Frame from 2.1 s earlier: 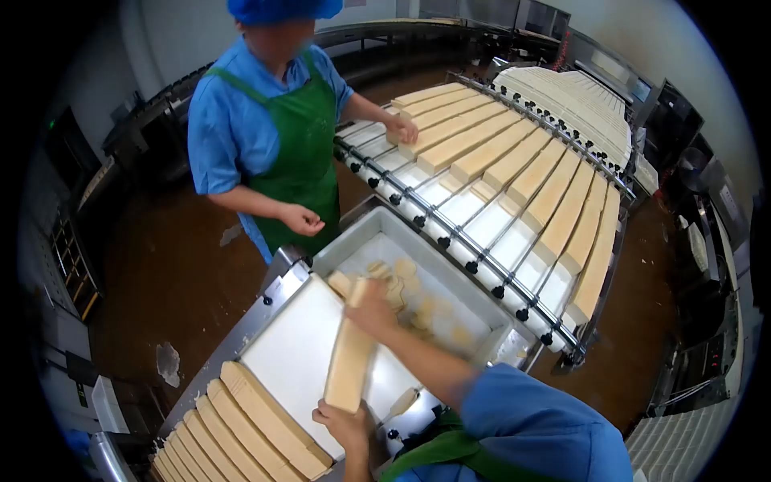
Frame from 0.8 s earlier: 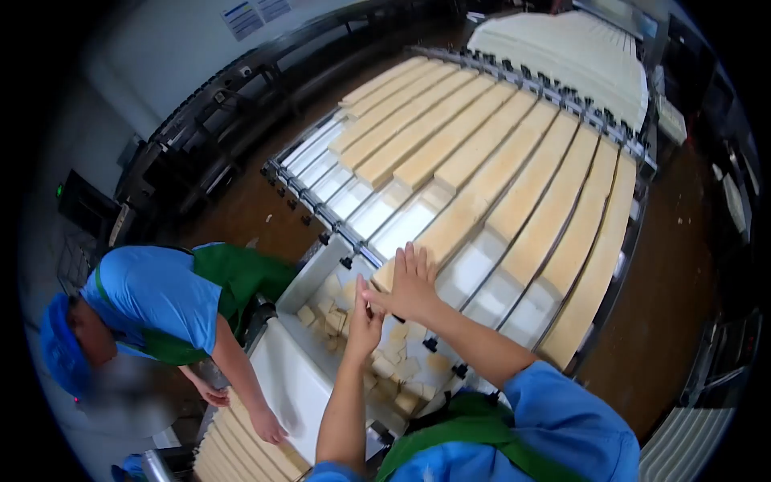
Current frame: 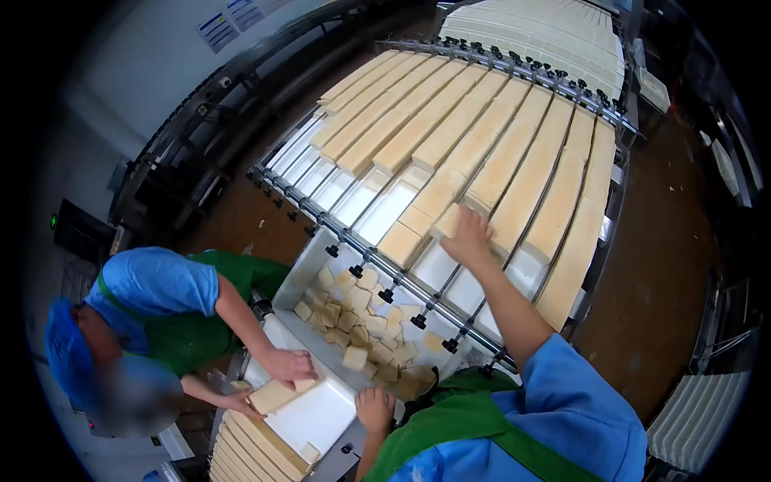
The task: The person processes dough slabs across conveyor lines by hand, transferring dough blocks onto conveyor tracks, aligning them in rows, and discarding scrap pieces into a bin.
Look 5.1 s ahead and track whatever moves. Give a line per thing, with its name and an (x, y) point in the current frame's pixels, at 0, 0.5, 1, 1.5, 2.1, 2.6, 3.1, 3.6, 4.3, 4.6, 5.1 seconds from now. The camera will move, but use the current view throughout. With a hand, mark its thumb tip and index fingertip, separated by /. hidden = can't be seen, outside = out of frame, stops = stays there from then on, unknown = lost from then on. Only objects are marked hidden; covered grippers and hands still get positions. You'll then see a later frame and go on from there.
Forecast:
long dough slab: (263, 446) (263, 446) (263, 446) (256, 437) (274, 422) (297, 354) (350, 245) (369, 226) (393, 193) (409, 176) (409, 176)
small dough piece: (451, 222) (467, 205) hidden hidden hidden hidden hidden hidden hidden hidden hidden
left hand: (387, 394)/(382, 388) (392, 359)/(371, 342) (306, 458)/(292, 474) (296, 453)/(285, 468) (307, 456)/(287, 457) (301, 406)/(271, 395) (309, 300)/(286, 269) (333, 276)/(312, 248) (333, 332)/(322, 323) (387, 411)/(384, 405) (383, 413)/(380, 413)
right hand: (441, 237)/(461, 206) (474, 208)/(481, 189) (368, 306)/(353, 289) (260, 414)/(249, 394) (251, 394)/(247, 372) (291, 317)/(314, 290) (376, 191)/(398, 189) (398, 178)/(413, 169) (339, 257)/(332, 248) (341, 265)/(331, 253) (336, 264)/(333, 258)

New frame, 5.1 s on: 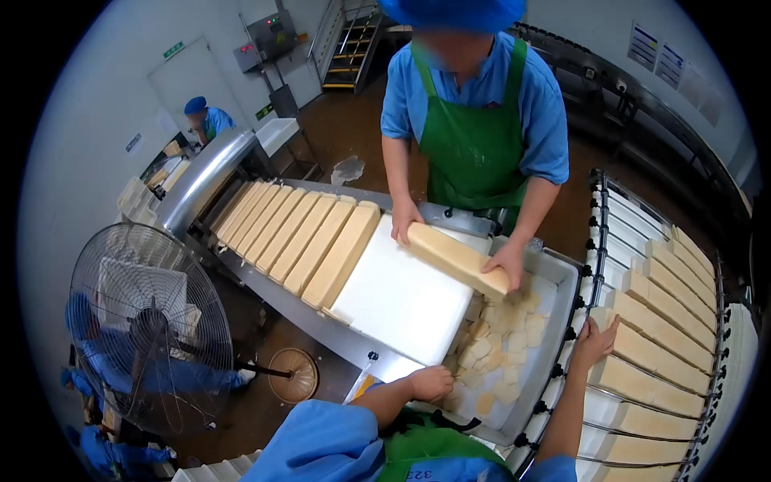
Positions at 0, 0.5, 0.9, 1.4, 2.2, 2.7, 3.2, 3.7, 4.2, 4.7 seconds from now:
long dough slab: (320, 245) (320, 245) (320, 245) (320, 245) (320, 245) (320, 245) (320, 245) (320, 245) (321, 229) (335, 234)
small stack of dough squares: (601, 319) (603, 321) (602, 321) (605, 322) (606, 322) (607, 324) (604, 327) (595, 300) hidden hidden
left hand: (443, 394)/(442, 391) (442, 393)/(445, 389) (441, 392)/(444, 388) (441, 394)/(442, 390) (443, 394)/(442, 390) (445, 394)/(445, 391) (401, 362)/(405, 353) (324, 300)/(304, 289) (333, 294)/(312, 280) (337, 301)/(316, 280)
right hand: (589, 323)/(593, 319) (591, 326)/(594, 322) (588, 328)/(592, 322) (584, 331)/(591, 323) (590, 329)/(598, 319) (597, 329)/(600, 324) (596, 323)/(602, 317) (583, 290)/(607, 293) (350, 258)/(363, 240) (363, 217)/(382, 209)

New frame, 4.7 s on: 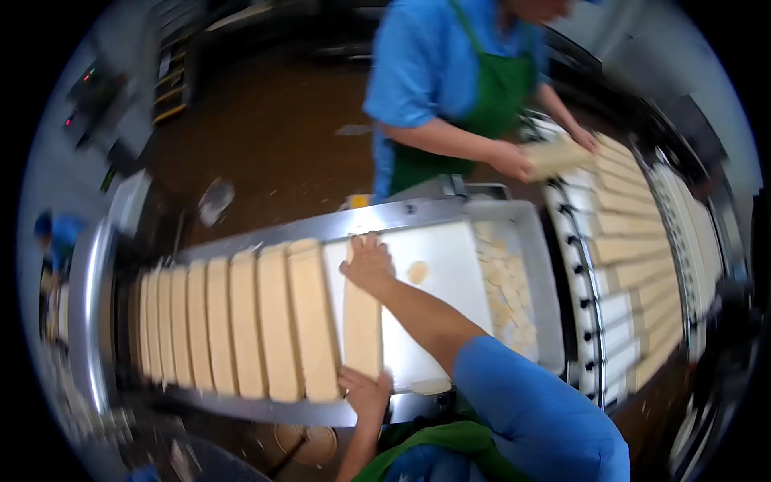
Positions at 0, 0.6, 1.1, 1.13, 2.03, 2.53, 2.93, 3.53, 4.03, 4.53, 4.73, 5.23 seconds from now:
long dough slab: (363, 316) (602, 309) (656, 310) (656, 309) (682, 318) (665, 333) (665, 333) (665, 333) (665, 333) (665, 333) (665, 333) hidden
long dough slab: (279, 323) (279, 323) (279, 323) (279, 323) (279, 323) (279, 323) (279, 323) (279, 323) (279, 323) (279, 323) (329, 319) (332, 316)
left hand: (383, 373)/(339, 369) (516, 342)/(512, 309) (604, 333)/(611, 306) (604, 331)/(612, 305) (446, 355)/(425, 347) (501, 372)/(491, 362) (497, 384)/(497, 370) (491, 382)/(491, 374) (382, 408)/(373, 402) (354, 387)/(316, 387) (358, 384)/(321, 384) (359, 380)/(324, 378)
right hand: (347, 264)/(360, 241) (593, 288)/(608, 291) (628, 299)/(636, 301) (627, 299)/(636, 300) (600, 321)/(604, 318) (599, 318)/(602, 313) (599, 318)/(602, 311) (600, 315)/(599, 309) (603, 316)/(605, 308) (597, 304)/(612, 295) (600, 304)/(617, 298) (495, 309)/(510, 287)

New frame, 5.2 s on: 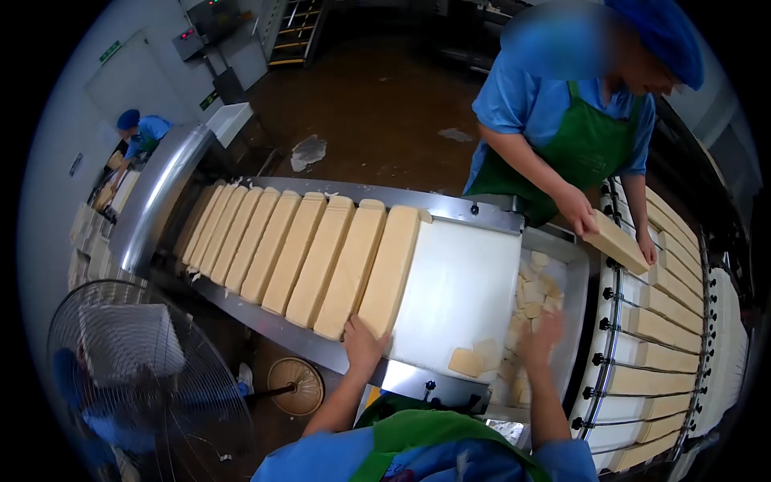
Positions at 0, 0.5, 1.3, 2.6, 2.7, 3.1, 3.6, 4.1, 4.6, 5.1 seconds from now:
long dough slab: (390, 271) (385, 269) (609, 386) (666, 394) (666, 394) hidden hidden hidden hidden hidden
long dough slab: (322, 261) (322, 261) (322, 261) (322, 261) (322, 261) (322, 261) (330, 259) (350, 269) (508, 321) (607, 452)
left hand: (386, 336)/(358, 321) (391, 338)/(354, 317) (525, 386)/(542, 350) (482, 374)/(480, 356) (436, 365)/(430, 349) (325, 336)/(301, 324) (342, 326)/(309, 311) (349, 332)/(317, 311) (441, 350)/(436, 310) (563, 470)/(593, 449)
right hand: (528, 324)/(547, 309) (383, 226)/(401, 209) (618, 376)/(629, 390) (638, 378)/(648, 377) (627, 367)/(633, 366) (486, 352)/(486, 356) (341, 254)/(353, 230) (359, 225)/(381, 210) (535, 305)/(566, 311) (629, 434)/(628, 442)

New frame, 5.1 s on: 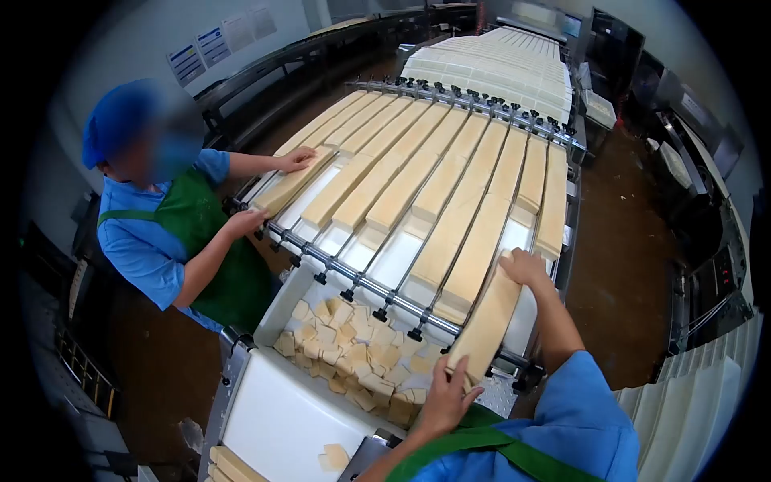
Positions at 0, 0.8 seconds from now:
long dough slab: (488, 323) (506, 275)
left hand: (476, 388)/(463, 356) (484, 324)/(490, 287)
right hand: (500, 258)/(516, 251) (498, 231)/(504, 211)

